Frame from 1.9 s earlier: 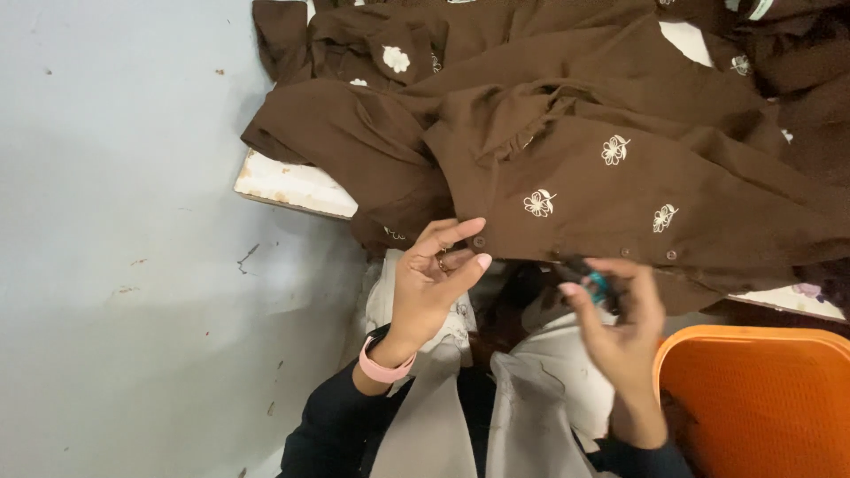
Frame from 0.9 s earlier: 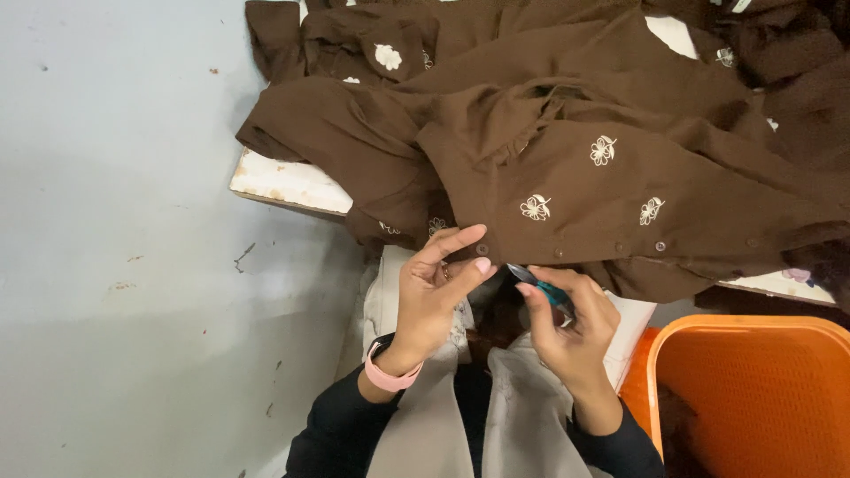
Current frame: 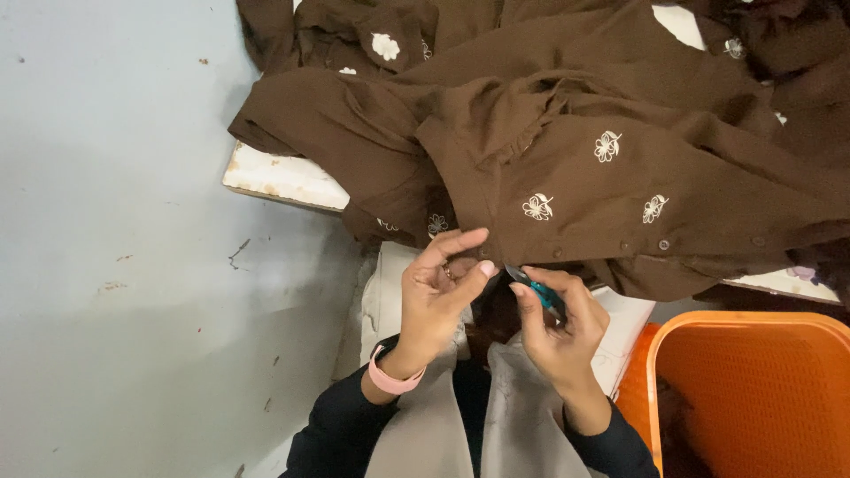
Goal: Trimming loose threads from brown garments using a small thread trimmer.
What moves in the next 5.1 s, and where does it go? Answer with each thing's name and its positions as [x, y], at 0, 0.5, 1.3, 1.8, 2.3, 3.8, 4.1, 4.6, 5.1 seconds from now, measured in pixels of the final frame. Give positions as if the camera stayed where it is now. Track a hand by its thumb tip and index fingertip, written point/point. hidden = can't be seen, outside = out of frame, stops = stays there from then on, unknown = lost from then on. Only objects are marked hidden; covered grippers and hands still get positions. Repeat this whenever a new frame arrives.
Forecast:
teal and black thread snips: [537, 287] [532, 259] [541, 248] [507, 235] [557, 281] [563, 313] [593, 273] [572, 275] [576, 310]
brown shirt with embroidered white flowers: [568, 157] [568, 153] [560, 149] [554, 145] [547, 154] [557, 156] stops
left hand: [485, 269]/[477, 232] [484, 267]/[469, 220] [421, 221]/[417, 190] [413, 217]/[405, 184] [499, 272]/[497, 257] [513, 260]/[513, 269] [522, 256]/[534, 266] [530, 251]/[535, 277] [499, 231]/[475, 214]
right hand: [516, 281]/[528, 274] [510, 256]/[529, 245] [526, 245]/[543, 236] [512, 235]/[519, 228] [572, 262]/[559, 258] [557, 289]/[562, 284] [590, 275]/[603, 264] [582, 277]/[583, 271] [595, 286]/[581, 278]

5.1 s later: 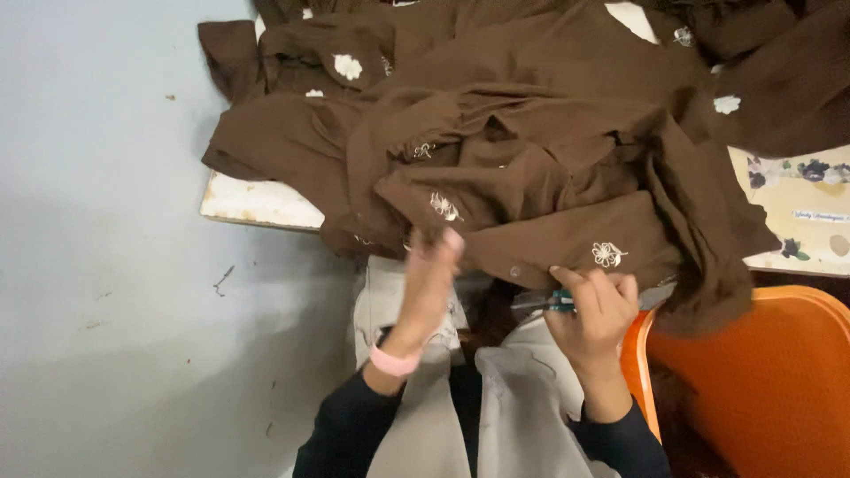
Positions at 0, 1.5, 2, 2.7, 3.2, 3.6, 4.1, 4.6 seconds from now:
teal and black thread snips: [551, 301] [564, 298] [552, 262] [560, 252] [544, 279] [582, 277] [532, 302] [531, 297]
left hand: [466, 230]/[446, 215] [501, 191]/[481, 163] [495, 227]/[488, 240] [509, 260]/[504, 248] [486, 224]/[486, 214] [486, 207]/[482, 193] [488, 121]/[495, 121] [483, 125]/[491, 122]
right hand: [568, 277]/[553, 270] [564, 285]/[555, 273] [532, 261]/[551, 248] [537, 246]/[550, 239] [537, 281]/[547, 270] [564, 272]/[581, 265] [513, 288]/[548, 279] [542, 304]/[549, 290]

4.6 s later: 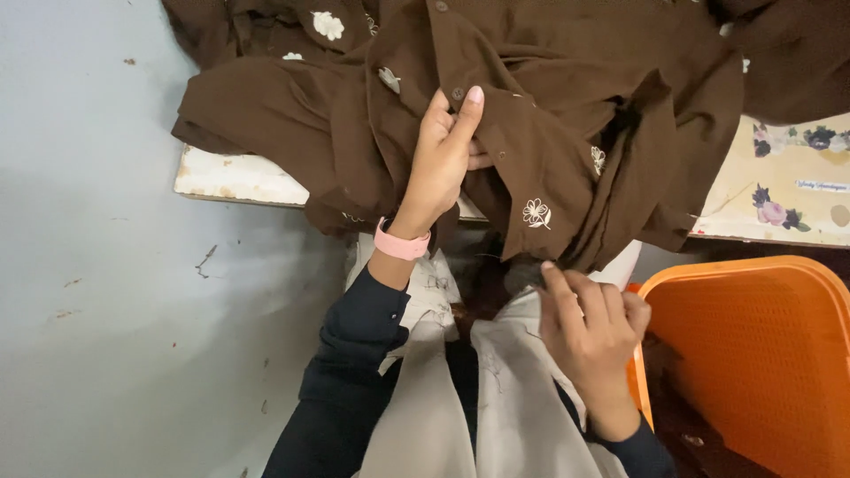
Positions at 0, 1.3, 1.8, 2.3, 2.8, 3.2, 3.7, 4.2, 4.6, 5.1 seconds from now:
teal and black thread snips: [529, 276] [627, 271] [596, 246] [564, 221] [532, 196] [545, 180] [591, 182] [562, 197] [563, 213] [512, 227]
brown shirt with embroidered white flowers: [502, 126] [496, 132] [522, 120] [534, 122] [540, 132] [528, 128] stops
left hand: [477, 93]/[486, 89] [523, 271]/[523, 267] [370, 156]/[378, 150] [421, 155]/[430, 168] [424, 175]/[440, 183] [411, 178]/[425, 193] [405, 178]/[414, 201] [403, 182]/[412, 203] [419, 202]/[429, 203] [449, 233]/[469, 243]
right hand: [540, 283]/[548, 269] [631, 280]/[603, 235] unknown

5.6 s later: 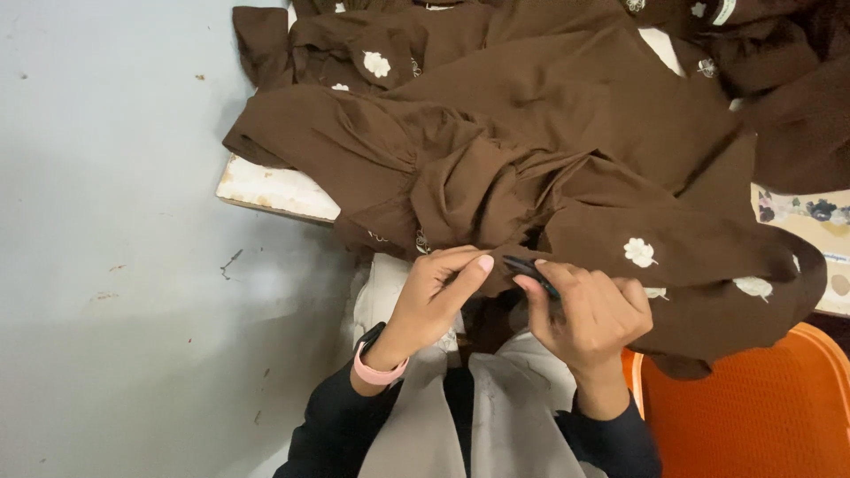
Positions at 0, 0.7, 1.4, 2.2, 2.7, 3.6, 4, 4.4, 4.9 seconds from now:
teal and black thread snips: [534, 276] [555, 280] [558, 281] [563, 293] [567, 301] [509, 281] [541, 286] [523, 293] [557, 302]
left hand: [478, 262]/[497, 274] [496, 270]/[516, 271] [502, 277]/[524, 275] [482, 228]/[495, 221] [475, 237]/[457, 244] [507, 265]/[489, 256] [509, 264]/[488, 259] [502, 268]/[487, 266] [462, 288]/[479, 314]
right hand: [526, 277]/[544, 262] [537, 280]/[553, 263] [545, 286]/[561, 270] [804, 269]/[791, 296] [542, 311]/[559, 292] [528, 275]/[528, 277] [532, 292]/[543, 272] [535, 295]/[539, 282] [522, 323]/[538, 276]

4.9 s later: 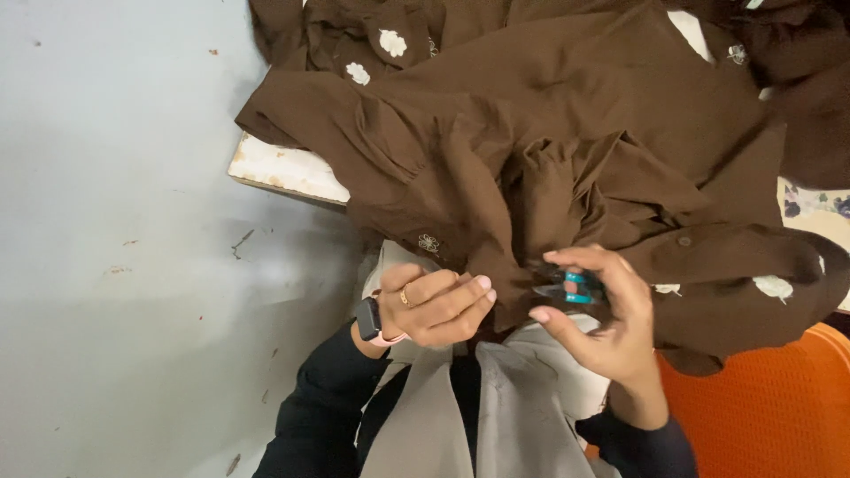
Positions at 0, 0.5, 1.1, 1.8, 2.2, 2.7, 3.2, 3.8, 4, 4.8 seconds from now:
teal and black thread snips: [570, 287] [552, 291] [561, 292] [558, 284] [546, 277] [539, 277] [545, 277] [580, 274] [581, 295] [540, 264]
left hand: [473, 269]/[489, 297] [476, 284]/[488, 295] [489, 284]/[459, 212] [506, 286]/[443, 207] [504, 289]/[451, 210] [506, 288]/[457, 212] [508, 288]/[456, 215] [502, 287]/[437, 218] [498, 286]/[433, 219] [489, 286]/[433, 220]
right hand: [532, 307]/[551, 260] [534, 292]/[552, 282] [519, 285]/[535, 284] [541, 291]/[559, 270] [534, 277]/[543, 268] [531, 276]/[543, 266] [531, 275]/[542, 267] [540, 258]/[540, 256] [535, 293]/[538, 295] [524, 268]/[530, 253]

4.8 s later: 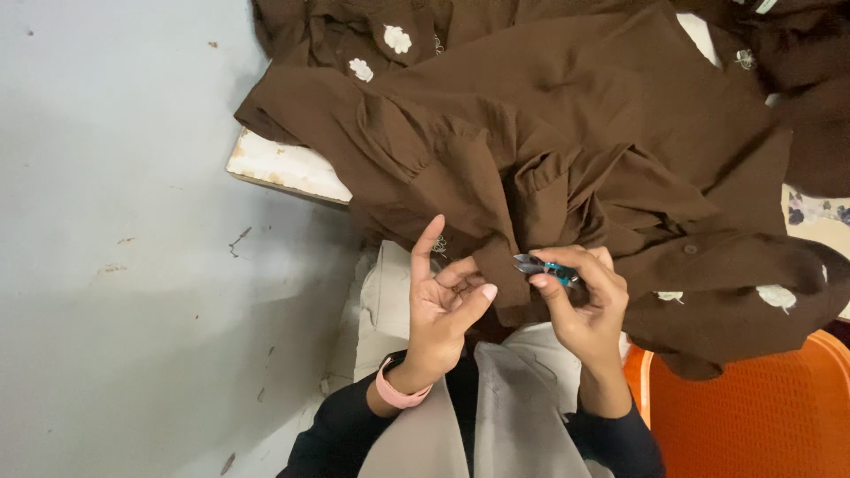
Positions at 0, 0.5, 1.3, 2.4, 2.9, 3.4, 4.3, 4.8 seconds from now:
teal and black thread snips: [547, 270] [508, 313] [730, 304] [618, 296] [608, 281] [568, 292] [649, 280] [833, 265]
brown shirt with embroidered white flowers: [571, 167] [572, 169] [581, 175] [588, 174] stops
left hand: [494, 291]/[438, 222] [463, 253]/[461, 221] [524, 251]/[486, 248] [555, 282]/[518, 267] [555, 281]/[516, 275] [546, 286]/[514, 275] [480, 166]/[460, 162] [446, 159]/[426, 171]
right hand: [530, 273]/[537, 258] [497, 304]/[524, 305] [683, 288]/[692, 289] [582, 292]/[607, 266] [577, 274]/[606, 258] [544, 277]/[575, 288] [632, 278]/[649, 256] [819, 279]/[846, 249]

